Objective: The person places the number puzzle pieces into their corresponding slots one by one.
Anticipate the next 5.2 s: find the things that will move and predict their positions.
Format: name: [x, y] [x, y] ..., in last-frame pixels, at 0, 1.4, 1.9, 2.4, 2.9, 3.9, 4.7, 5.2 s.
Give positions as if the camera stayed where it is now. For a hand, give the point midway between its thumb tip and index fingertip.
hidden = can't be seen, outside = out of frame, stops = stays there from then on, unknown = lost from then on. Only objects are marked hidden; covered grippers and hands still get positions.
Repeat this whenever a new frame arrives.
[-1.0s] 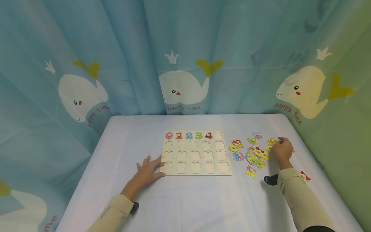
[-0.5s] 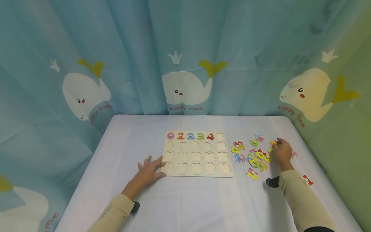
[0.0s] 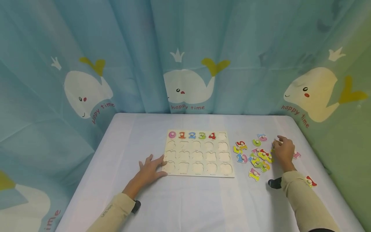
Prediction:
yellow number 5 piece: [237, 150] [230, 143] [222, 138] stops
right hand: [277, 139] [230, 139] [223, 137] [221, 134] [221, 134] [243, 127] [279, 142] [278, 141]

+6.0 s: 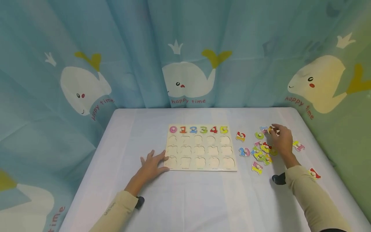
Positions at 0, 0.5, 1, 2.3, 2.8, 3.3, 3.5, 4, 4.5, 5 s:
orange number 6 piece: [272, 130] [238, 133] [198, 140] [172, 140] stops
pink number 7 piece: [257, 144] [257, 144] [257, 144] [257, 144] [257, 144] [257, 144] [257, 144] [256, 141] [255, 138] [254, 134]
right hand: [272, 128] [237, 130] [197, 138] [169, 136] [173, 137] [193, 135] [209, 130] [254, 133] [261, 140] [255, 131]

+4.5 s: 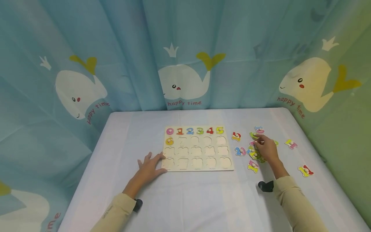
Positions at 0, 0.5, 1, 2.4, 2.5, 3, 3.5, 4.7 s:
pink number 7 piece: [250, 137] [249, 134] [227, 136] [183, 139] stops
right hand: [256, 139] [250, 130] [229, 131] [182, 137] [181, 137] [181, 138] [182, 138] [243, 131]

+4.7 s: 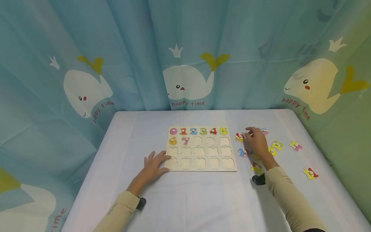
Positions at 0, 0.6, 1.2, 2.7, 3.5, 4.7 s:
yellow number 8 piece: [272, 151] hidden hidden [229, 143] [205, 142] [198, 140]
right hand: [246, 132] [257, 141] [266, 140] [230, 141] [204, 139] [200, 137]

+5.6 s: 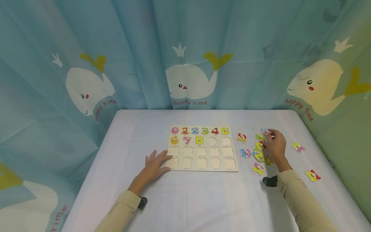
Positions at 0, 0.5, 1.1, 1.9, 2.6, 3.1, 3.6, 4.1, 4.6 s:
green number 9 piece: [259, 137] [259, 137] [239, 135] [212, 140] stops
right hand: [269, 132] [260, 134] [237, 132] [211, 135] [209, 134] [232, 129] [259, 132] [274, 133] [277, 132]

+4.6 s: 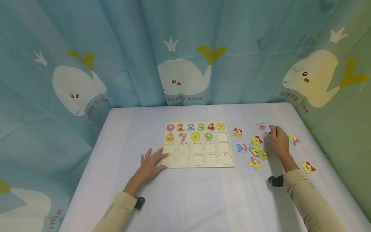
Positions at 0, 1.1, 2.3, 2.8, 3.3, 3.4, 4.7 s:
yellow and green two-digit piece: [256, 151] [256, 151] [256, 151] [254, 150] [256, 156] [259, 159] [261, 159]
right hand: [273, 127] [274, 130] [256, 134] [255, 143] [258, 148] [260, 147] [270, 134]

